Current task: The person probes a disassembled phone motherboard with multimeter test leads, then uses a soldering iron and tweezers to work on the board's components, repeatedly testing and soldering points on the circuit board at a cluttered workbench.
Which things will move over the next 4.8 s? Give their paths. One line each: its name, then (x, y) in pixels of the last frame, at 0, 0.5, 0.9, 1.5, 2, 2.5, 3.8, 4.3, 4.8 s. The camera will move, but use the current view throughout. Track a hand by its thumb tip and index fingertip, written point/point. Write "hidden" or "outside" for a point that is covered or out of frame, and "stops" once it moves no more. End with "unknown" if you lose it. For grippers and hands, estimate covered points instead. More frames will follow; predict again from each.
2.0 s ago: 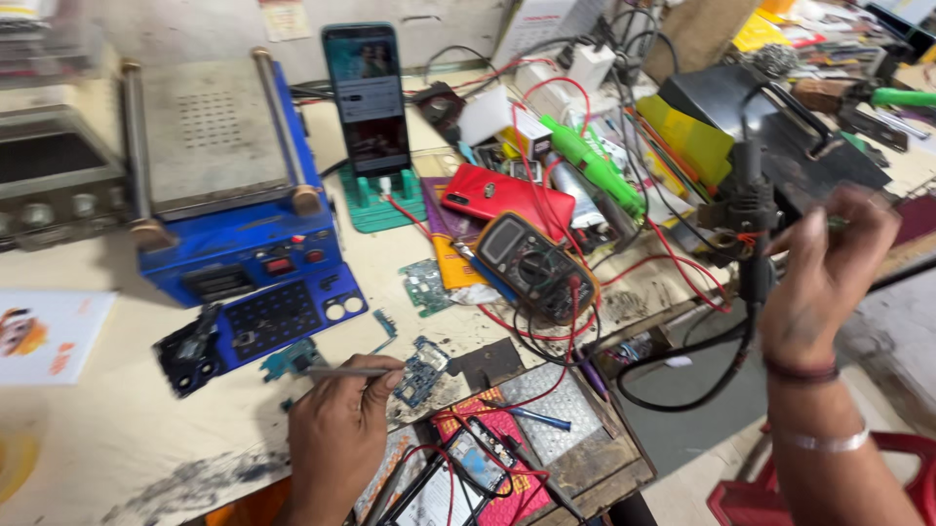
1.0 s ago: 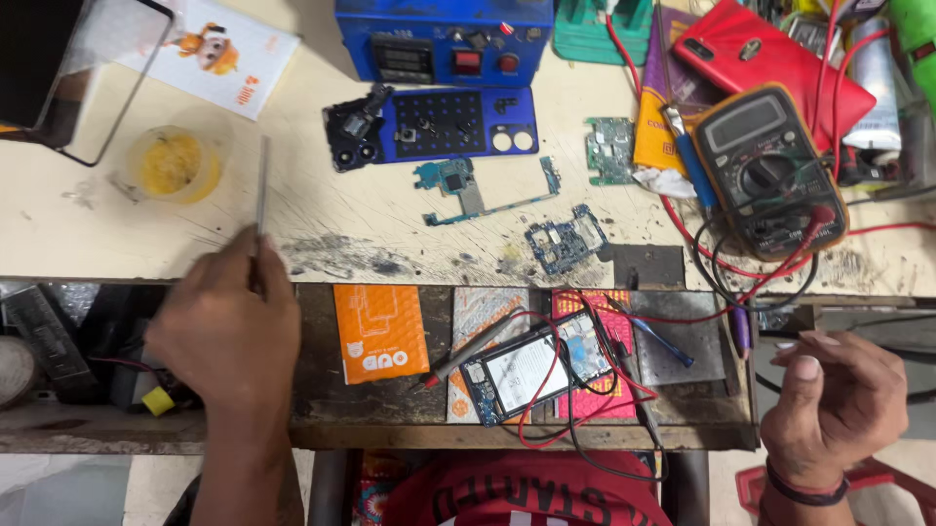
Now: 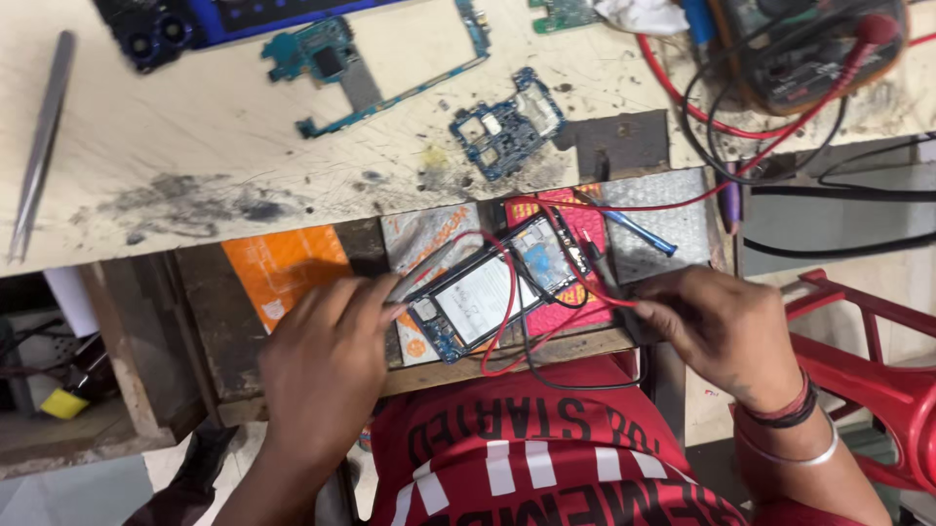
grey multimeter probe with red lead: (414, 278) (320, 377) (374, 263) (402, 171) (404, 185) (405, 189) stops
grey multimeter probe with black lead: (620, 300) (655, 305) (768, 352) (842, 351) (757, 186) (667, 199) (637, 231) stops
left hand: (400, 309)/(387, 280) (375, 318)/(353, 315) (427, 216)/(429, 200) (446, 141)/(443, 127) (449, 145)/(433, 132) (454, 143)/(433, 133) (449, 135)/(430, 127) (451, 139)/(430, 129) (451, 145)/(430, 135)
right hand: (634, 307)/(648, 290) (649, 314)/(671, 277) (723, 345)/(727, 319) (872, 373)/(845, 341) (679, 152)/(709, 128) (578, 122)/(590, 101) (552, 157)/(564, 120) (555, 156)/(572, 118) (559, 153)/(569, 119)

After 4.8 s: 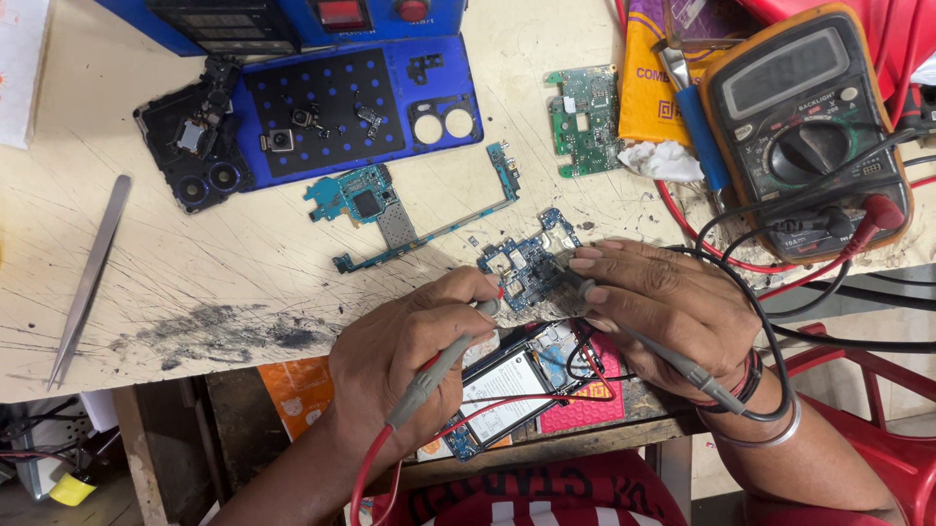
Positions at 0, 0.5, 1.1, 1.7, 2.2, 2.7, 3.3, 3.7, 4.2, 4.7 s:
grey multimeter probe with black lead: (652, 343) (656, 344) (660, 347) (662, 353) (668, 365) (670, 368) (680, 369) (678, 368) (665, 347) (662, 351)
left hand: (487, 311)/(469, 311) (490, 310)/(471, 309) (498, 316)/(480, 309) (495, 324)/(479, 315) (492, 329)/(479, 321) (492, 332)/(483, 327) (481, 330)/(473, 322) (482, 334)/(477, 334) (484, 320)/(475, 321) (485, 320)/(475, 321)
right hand: (586, 313)/(598, 290) (584, 310)/(602, 290) (597, 320)/(604, 291) (603, 319)/(609, 304) (604, 331)/(612, 317) (606, 336)/(617, 324) (604, 347)/(629, 342) (603, 339)/(619, 333) (592, 314)/(607, 303) (584, 312)/(605, 301)

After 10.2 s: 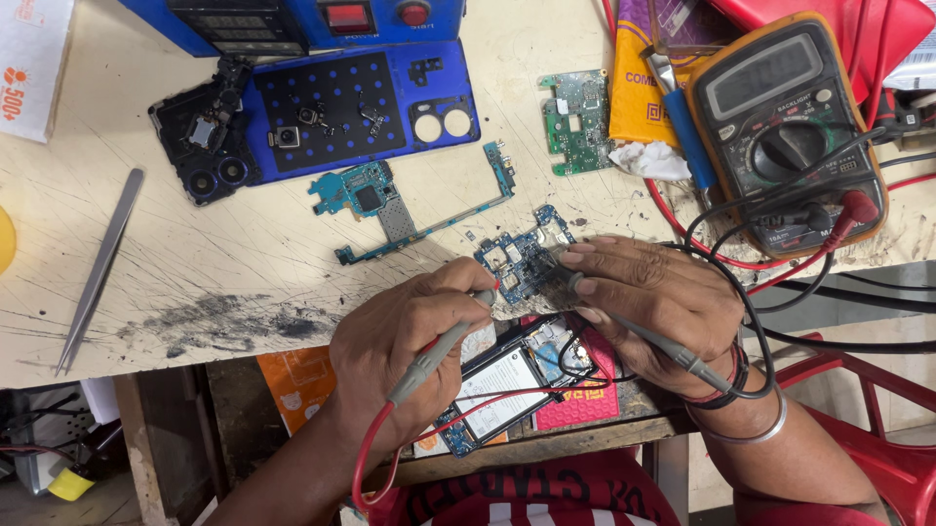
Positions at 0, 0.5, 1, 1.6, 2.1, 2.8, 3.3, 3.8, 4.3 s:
right hand: (574, 299)/(590, 285) (577, 294)/(595, 284) (584, 289)/(583, 281) (573, 293)/(580, 274) (574, 274)/(582, 259) (587, 288)/(597, 278) (576, 298)/(586, 285) stops

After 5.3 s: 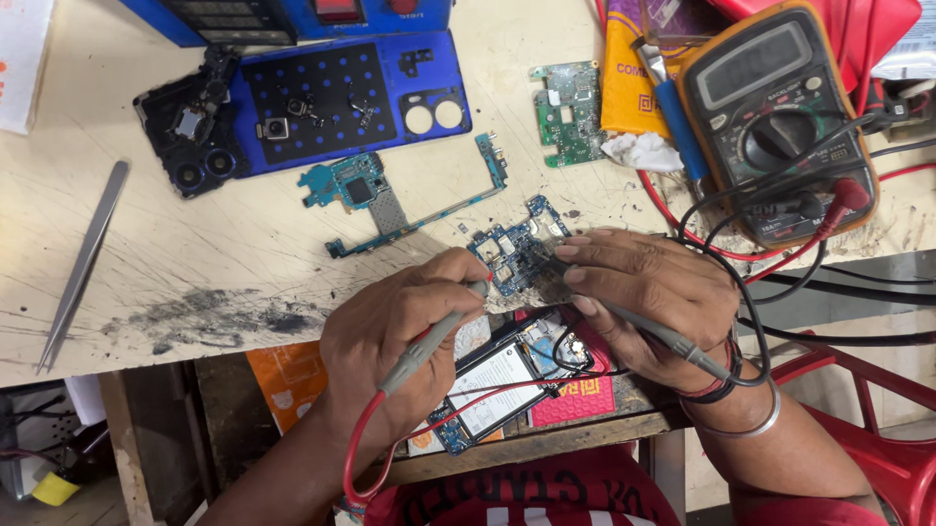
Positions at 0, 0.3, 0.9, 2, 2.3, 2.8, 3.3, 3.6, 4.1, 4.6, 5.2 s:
grey multimeter probe with black lead: (638, 319) (641, 318) (638, 315) (650, 326) (671, 345) (631, 339) (628, 335) (623, 331) (622, 331) (608, 335) (602, 336)
right hand: (568, 288)/(578, 274) (569, 283)/(579, 273) (565, 285)/(576, 272) (584, 296)/(594, 280) (624, 313)/(632, 298) (561, 315)/(573, 292) (576, 306)/(571, 286) (563, 302)/(566, 283) (561, 301)/(563, 282) (565, 300)/(559, 287) (557, 300)/(552, 290)

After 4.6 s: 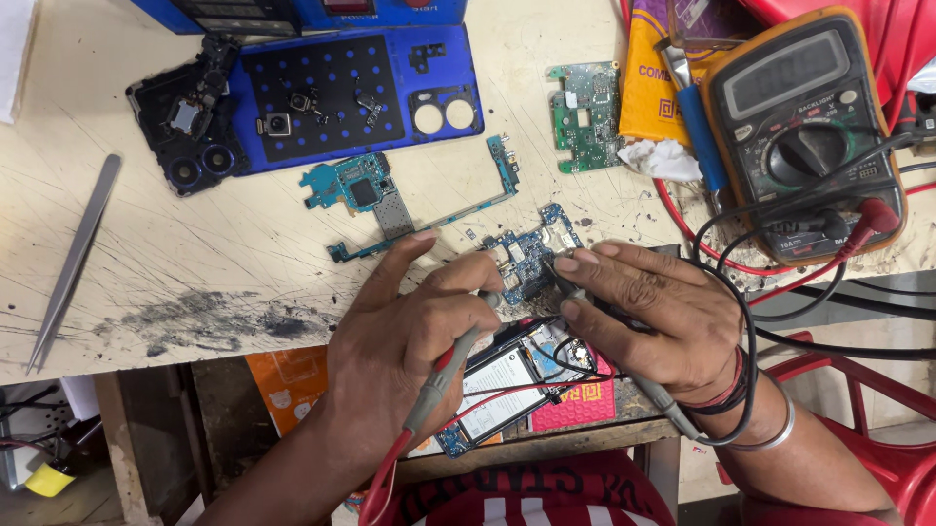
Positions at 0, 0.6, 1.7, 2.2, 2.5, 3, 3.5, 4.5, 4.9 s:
right hand: (575, 315)/(570, 303) (567, 314)/(563, 307) (564, 319)/(571, 302) (566, 328)/(557, 315) (561, 318)/(561, 306) (554, 332)/(560, 305) (559, 327)/(565, 301) (552, 331)/(559, 307) (552, 317)/(569, 303)

